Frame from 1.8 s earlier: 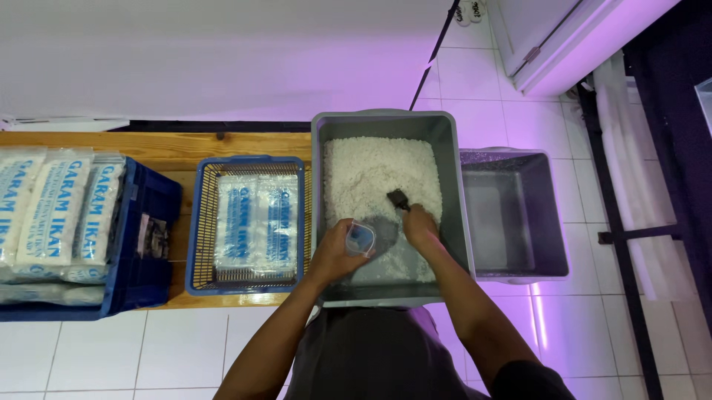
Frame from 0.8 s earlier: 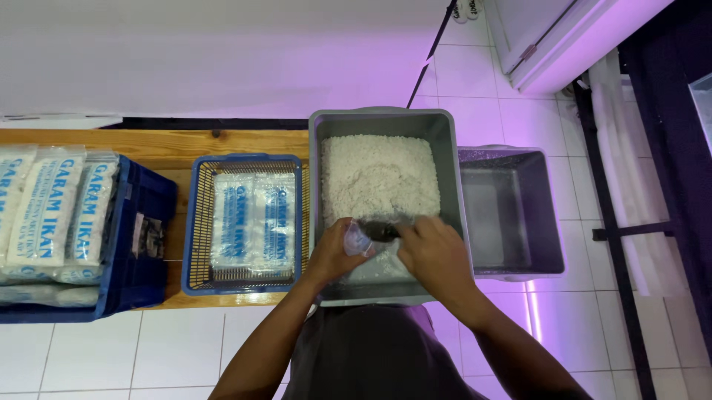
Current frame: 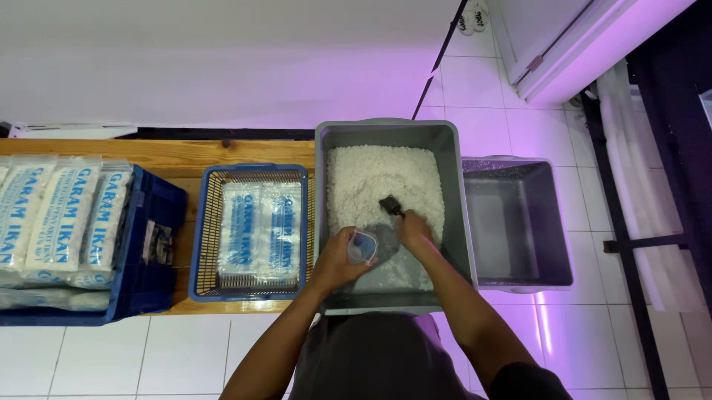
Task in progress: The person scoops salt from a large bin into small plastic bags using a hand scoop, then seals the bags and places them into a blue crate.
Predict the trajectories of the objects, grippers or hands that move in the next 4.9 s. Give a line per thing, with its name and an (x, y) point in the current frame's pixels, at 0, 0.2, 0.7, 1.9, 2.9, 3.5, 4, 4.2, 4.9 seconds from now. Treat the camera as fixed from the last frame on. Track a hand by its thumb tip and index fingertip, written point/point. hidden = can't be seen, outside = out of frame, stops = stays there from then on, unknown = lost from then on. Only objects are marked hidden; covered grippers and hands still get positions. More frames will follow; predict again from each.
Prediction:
black hand scoop: (393, 207) (403, 214) (397, 238) (401, 214) (403, 218) (369, 250) (427, 253) (426, 235) (421, 226)
clear plastic salt bag with blue print: (362, 247) (363, 248) (366, 246) (341, 231) (358, 253) stops
left hand: (376, 263)/(360, 232) (376, 264)/(362, 233) (377, 263)/(363, 230) (358, 240)/(342, 215) (372, 269)/(359, 234) (375, 268)/(362, 231) (372, 269)/(360, 230) (369, 269)/(359, 230) (369, 268)/(359, 237)
right hand: (398, 218)/(403, 220) (410, 226)/(414, 229) (416, 246)/(416, 236) (412, 220)/(418, 216) (417, 225)/(418, 227) (384, 255)/(393, 254) (434, 261)/(444, 270) (428, 256)/(434, 264) (430, 241)/(434, 238)

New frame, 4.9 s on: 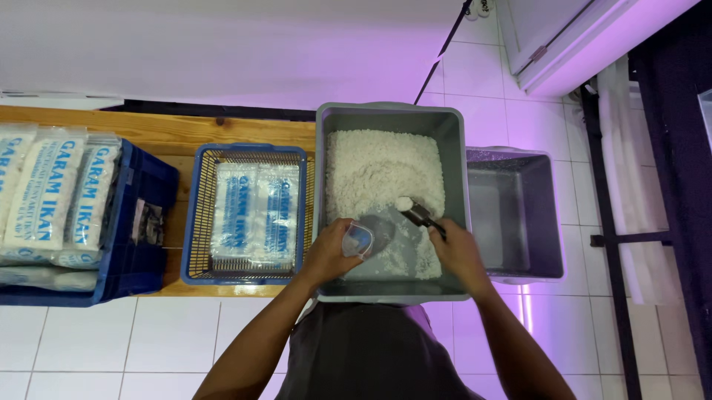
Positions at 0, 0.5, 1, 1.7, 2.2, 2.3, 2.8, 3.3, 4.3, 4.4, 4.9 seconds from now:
black hand scoop: (419, 216) (375, 240) (413, 228) (375, 200) (414, 218) (410, 226) (403, 232) (408, 201) (398, 234) (386, 237) (406, 227)
right hand: (427, 231)/(431, 228) (391, 250)/(395, 243) (422, 243)/(431, 243) (385, 211)/(390, 213) (430, 224)/(432, 217) (426, 233)/(431, 225) (420, 244)/(428, 238) (417, 213)/(420, 215) (414, 243)/(419, 236) (404, 247)/(405, 238) (419, 236)/(423, 235)

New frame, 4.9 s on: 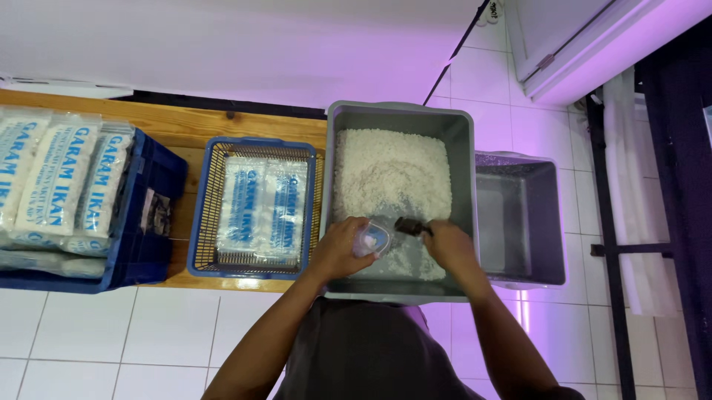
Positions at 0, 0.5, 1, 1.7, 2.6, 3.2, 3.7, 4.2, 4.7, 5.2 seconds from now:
black hand scoop: (412, 227) (368, 204) (424, 216) (419, 221) (422, 206) (383, 236) (374, 241) (382, 243) (413, 223) (388, 192)
right hand: (425, 236)/(428, 235) (376, 212)/(379, 211) (442, 222)/(441, 215) (435, 237)/(442, 228) (432, 220)/(435, 219) (395, 240)/(408, 240) (383, 245)/(401, 251) (397, 254)/(408, 247) (419, 235)/(429, 237) (394, 204)/(398, 205)

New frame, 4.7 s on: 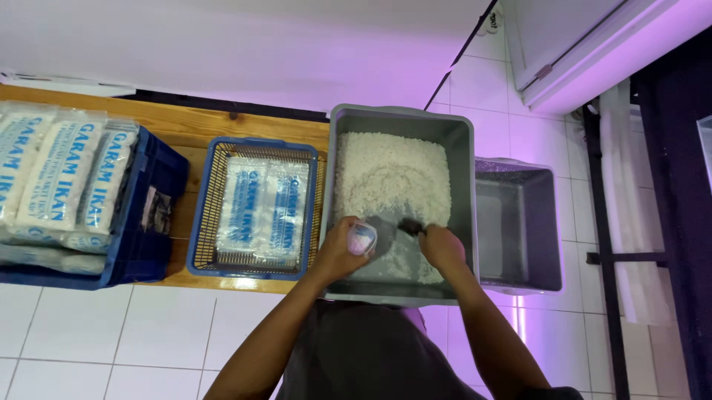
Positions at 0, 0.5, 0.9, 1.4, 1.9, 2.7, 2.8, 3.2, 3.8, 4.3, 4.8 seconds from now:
black hand scoop: (412, 227) (387, 196) (416, 209) (369, 238) (413, 216) (372, 199) (378, 203) (412, 218) (393, 234) (431, 243) (426, 253)
right hand: (417, 239)/(428, 241) (393, 208)/(397, 209) (428, 220)/(432, 215) (384, 247)/(388, 244) (429, 234)/(434, 224) (377, 210)/(382, 211) (384, 215)/(389, 214) (427, 226)/(428, 219) (406, 241)/(414, 232) (443, 253)/(444, 249) (421, 273)/(424, 259)

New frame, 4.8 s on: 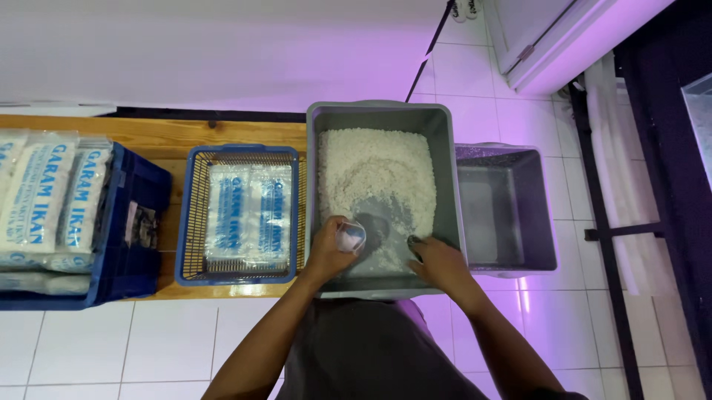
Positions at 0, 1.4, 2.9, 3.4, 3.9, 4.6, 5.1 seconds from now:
clear plastic salt bag with blue print: (350, 238) (381, 229) (377, 228) (378, 229) (359, 225) (366, 219) (370, 222)
left hand: (366, 245)/(350, 221) (392, 261)/(376, 218) (382, 257)/(370, 217) (386, 261)/(373, 219) (370, 244)/(360, 224) (377, 236)/(372, 212) (378, 232)/(369, 216)
right hand: (412, 264)/(414, 250) (409, 234)/(409, 206) (423, 222)/(419, 218) (388, 215)/(389, 220) (399, 225)/(398, 214) (415, 225)/(392, 239) (369, 269)/(376, 258)

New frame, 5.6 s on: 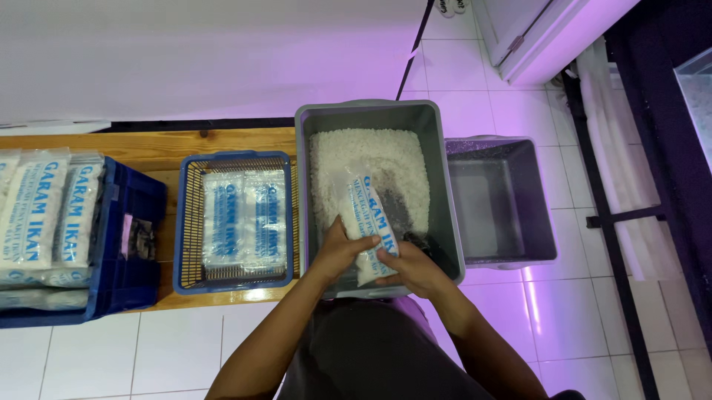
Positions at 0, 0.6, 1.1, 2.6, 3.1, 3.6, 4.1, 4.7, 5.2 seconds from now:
clear plastic salt bag with blue print: (367, 224) (368, 226) (368, 226) (384, 242) (384, 238) (376, 233) (365, 242) (364, 244) (360, 245)
left hand: (382, 239)/(366, 214) (380, 238)/(373, 219) (382, 238)/(379, 221) (385, 257)/(387, 230) (389, 255)/(389, 230) (379, 245)/(378, 218) (375, 249)/(380, 229) (368, 250)/(372, 231) (366, 250)/(364, 230)
right hand: (375, 247)/(366, 254) (363, 274)/(363, 260) (361, 252)/(361, 248) (379, 255)/(377, 240) (371, 270)/(369, 238) (382, 257)/(377, 224) (381, 235)/(379, 232) (363, 246)/(363, 234) (373, 238)/(372, 237)

